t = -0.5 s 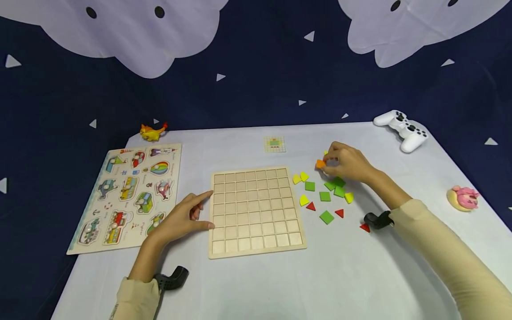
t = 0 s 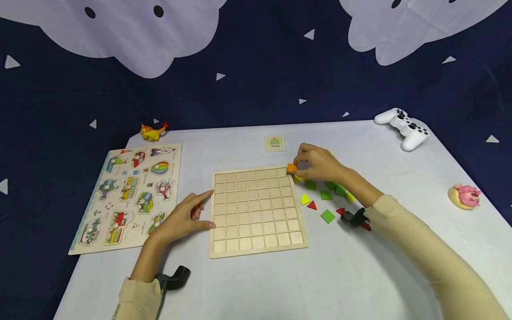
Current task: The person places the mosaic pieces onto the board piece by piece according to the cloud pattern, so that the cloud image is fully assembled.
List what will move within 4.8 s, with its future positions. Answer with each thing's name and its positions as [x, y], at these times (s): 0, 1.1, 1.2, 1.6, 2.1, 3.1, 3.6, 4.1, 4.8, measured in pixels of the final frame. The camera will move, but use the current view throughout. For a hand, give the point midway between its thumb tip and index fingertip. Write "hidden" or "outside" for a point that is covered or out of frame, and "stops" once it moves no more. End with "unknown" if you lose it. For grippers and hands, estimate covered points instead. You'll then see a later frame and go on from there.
orange square mosaic piece: [292, 168] [253, 183] stops
yellow quarter-circle mosaic piece: [305, 175] [305, 175] [305, 175] [305, 175] [305, 175] [304, 175] [304, 176] [305, 174] [277, 175]
right hand: [296, 171] [256, 185] [256, 185] [254, 185] [260, 178] [305, 177] [308, 175] [309, 177] [282, 177]

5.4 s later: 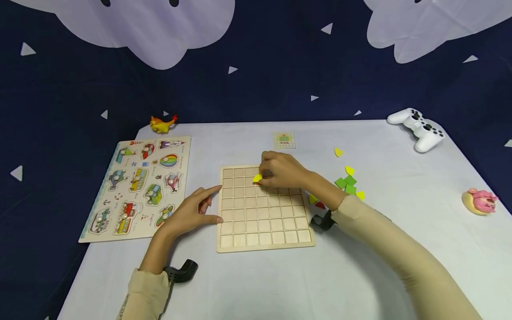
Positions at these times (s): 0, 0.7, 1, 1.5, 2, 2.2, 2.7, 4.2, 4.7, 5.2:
yellow quarter-circle mosaic piece: [307, 176] [307, 176] [306, 176] [306, 176] [306, 177] [306, 177] [308, 177] [249, 189] [239, 190] [239, 193]
right hand: [262, 180] [252, 183] [252, 182] [288, 174] [308, 177] [309, 178] [312, 180] [252, 192] [242, 191] [243, 193]

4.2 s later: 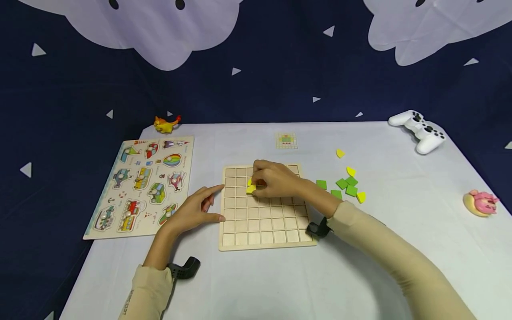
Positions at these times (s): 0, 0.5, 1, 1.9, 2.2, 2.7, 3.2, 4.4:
yellow quarter-circle mosaic piece: [251, 188] [241, 190] stops
yellow quarter-circle mosaic piece: hidden hidden hidden [312, 199] [314, 196] [313, 195] [310, 194] [244, 202]
right hand: [254, 191] [244, 191] [245, 192] [314, 197] [317, 201] [318, 200] [316, 198] [249, 204]

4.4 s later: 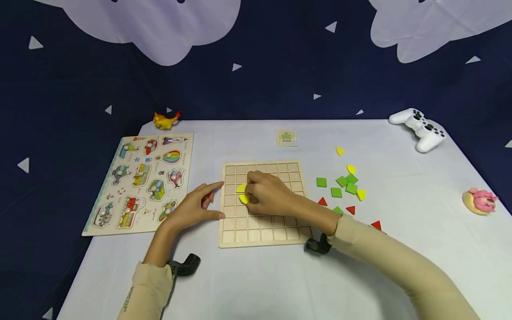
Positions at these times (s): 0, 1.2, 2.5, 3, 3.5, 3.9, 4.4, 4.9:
yellow quarter-circle mosaic piece: [340, 151] [340, 151] [348, 154] [349, 154] [339, 153] [308, 164] [283, 173] [273, 174]
right hand: [249, 202] [272, 183] [353, 157] [353, 157] [342, 157] [311, 168] [286, 179] [278, 178]

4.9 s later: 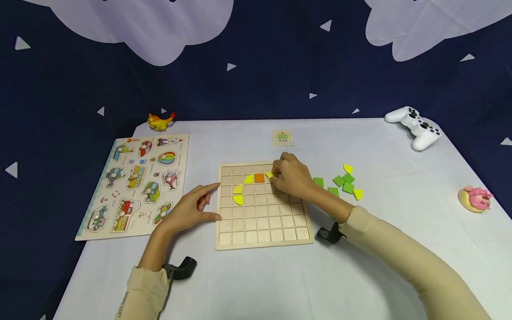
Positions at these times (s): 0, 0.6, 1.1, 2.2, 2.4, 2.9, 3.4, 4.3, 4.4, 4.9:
yellow quarter-circle mosaic piece: [348, 168] [348, 168] hidden [357, 168] [357, 167] [326, 171] [298, 179] [280, 185] stops
right hand: [275, 178] [271, 182] [321, 162] [361, 172] [361, 172] [329, 175] [300, 184] [283, 189] [283, 190] [300, 186]

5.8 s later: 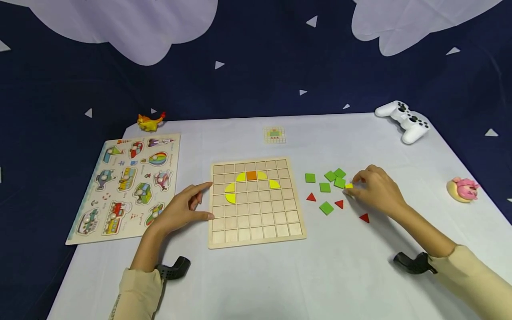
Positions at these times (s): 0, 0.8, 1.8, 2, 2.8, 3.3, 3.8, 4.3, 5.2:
yellow quarter-circle mosaic piece: [349, 186] [350, 184] [349, 185] [351, 186] [352, 186] [339, 183] [303, 185] [277, 193] [275, 193]
right hand: [351, 188] [354, 188] [351, 185] [354, 187] [356, 190] [342, 186] [306, 188] [280, 198] [279, 197]

